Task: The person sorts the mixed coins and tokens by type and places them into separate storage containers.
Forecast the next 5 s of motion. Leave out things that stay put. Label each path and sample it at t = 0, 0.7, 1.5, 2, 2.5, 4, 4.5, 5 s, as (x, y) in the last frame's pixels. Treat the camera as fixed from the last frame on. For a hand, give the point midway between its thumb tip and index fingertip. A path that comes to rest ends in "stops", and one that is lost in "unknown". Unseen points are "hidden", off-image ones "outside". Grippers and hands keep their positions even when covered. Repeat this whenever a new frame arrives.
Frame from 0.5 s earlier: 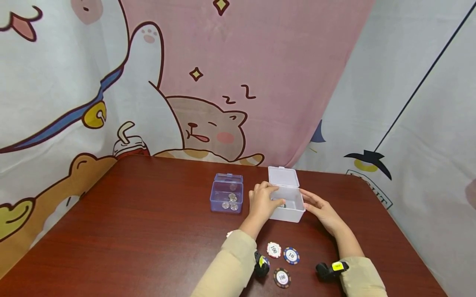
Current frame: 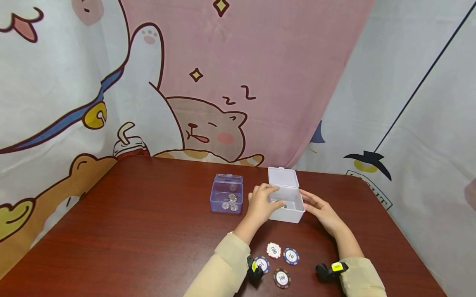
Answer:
blue poker chip marked 10: (292, 256) (292, 256) (292, 256) (292, 256) (292, 257) (289, 240) (285, 221) (281, 201)
left hand: (288, 195) (297, 214) (305, 244) (303, 255) (302, 259) (300, 243) (296, 223) (291, 202)

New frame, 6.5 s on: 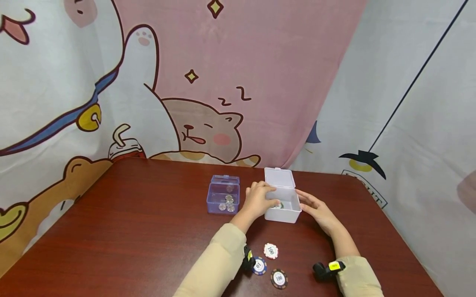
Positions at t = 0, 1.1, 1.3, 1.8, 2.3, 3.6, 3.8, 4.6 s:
left hand: (284, 195) (268, 207) (263, 213) (254, 226) (242, 234) (239, 241) (240, 241) (245, 235)

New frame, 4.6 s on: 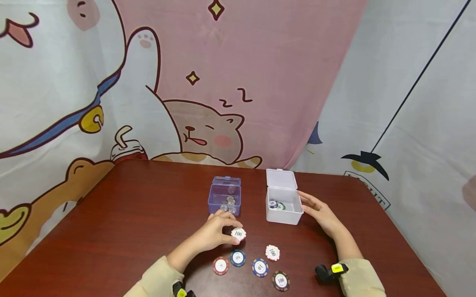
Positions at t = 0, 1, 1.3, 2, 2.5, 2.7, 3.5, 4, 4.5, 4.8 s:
white poker chip marked 100: (239, 234) (264, 213) (269, 205) (274, 196) (277, 197) (277, 197) (275, 201) stops
left hand: (246, 236) (273, 215) (277, 207) (283, 196) (286, 198) (286, 198) (284, 195) (285, 211) (287, 228) (286, 239)

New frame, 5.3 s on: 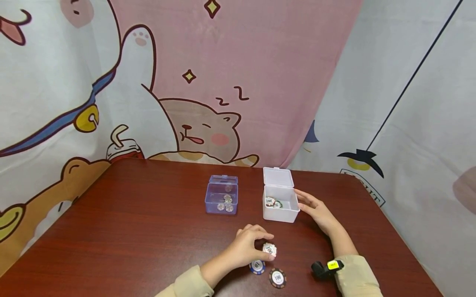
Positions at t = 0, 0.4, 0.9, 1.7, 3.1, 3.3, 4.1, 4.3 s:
white poker chip marked 100: (269, 250) (269, 250) (269, 252) (271, 246) (272, 203) (274, 199) (273, 194) (273, 194)
left hand: (280, 248) (279, 251) (280, 254) (281, 249) (283, 204) (285, 201) (283, 194) (283, 194)

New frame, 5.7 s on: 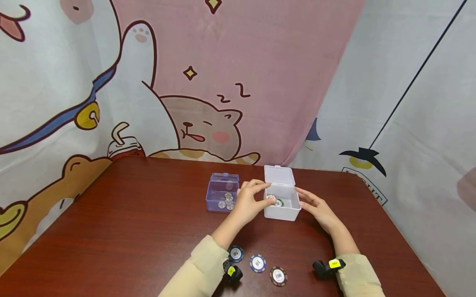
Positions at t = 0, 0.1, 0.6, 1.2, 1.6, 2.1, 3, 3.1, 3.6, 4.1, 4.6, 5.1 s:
dark blue poker chip marked 50: (236, 254) (236, 254) (236, 254) (236, 254) (236, 254) (236, 254) (235, 254) (235, 254) (236, 254) (240, 248) (251, 235) (260, 224)
left hand: (278, 192) (278, 194) (271, 205) (263, 219) (257, 228) (250, 243) (245, 256) (244, 257) (245, 257) (249, 251) (260, 237) (268, 225)

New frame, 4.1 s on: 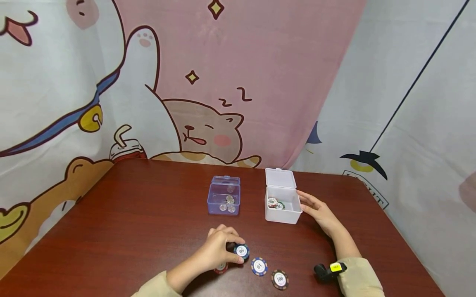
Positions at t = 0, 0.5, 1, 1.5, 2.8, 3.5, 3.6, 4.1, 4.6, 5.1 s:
dark blue poker chip marked 50: (242, 251) (252, 237) (261, 226) (267, 213) (278, 196) hidden hidden hidden (274, 202) (274, 202)
left hand: (251, 254) (261, 239) (269, 227) (275, 214) (286, 196) (285, 196) (285, 196) (286, 194) (283, 198) (283, 207)

